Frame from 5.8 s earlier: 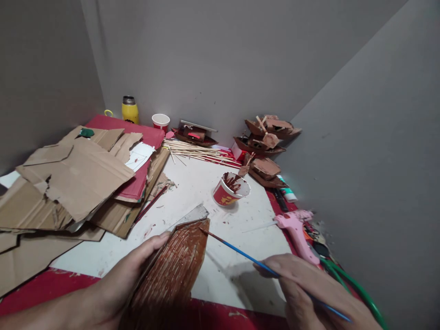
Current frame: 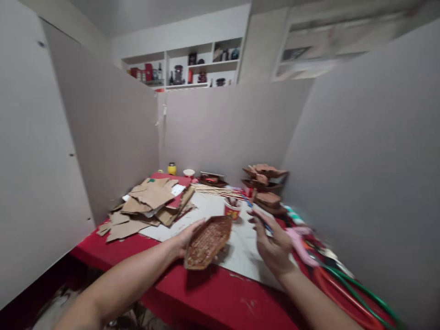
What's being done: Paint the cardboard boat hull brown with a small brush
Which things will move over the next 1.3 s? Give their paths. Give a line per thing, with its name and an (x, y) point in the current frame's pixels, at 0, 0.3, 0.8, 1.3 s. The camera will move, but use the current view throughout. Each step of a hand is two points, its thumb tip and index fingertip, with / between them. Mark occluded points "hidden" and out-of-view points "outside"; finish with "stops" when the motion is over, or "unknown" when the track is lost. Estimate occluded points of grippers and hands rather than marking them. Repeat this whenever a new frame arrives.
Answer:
small blue paintbrush: hidden (268, 209) (248, 198) (251, 196)

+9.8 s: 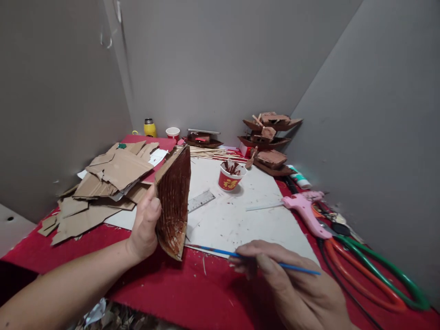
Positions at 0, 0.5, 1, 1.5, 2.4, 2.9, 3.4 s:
brown cardboard boat hull: (173, 202) (175, 198) (171, 210) (184, 222) (190, 230) (190, 232) (187, 236)
small blue paintbrush: (249, 258) (258, 236) (266, 218) (261, 215) (250, 209) (254, 208) (252, 216)
left hand: (156, 199)/(169, 181) (166, 205)/(169, 177) (166, 184)/(185, 192) (181, 197)/(204, 216) (189, 200)/(211, 223) (186, 201)/(209, 225) (183, 202)/(206, 220)

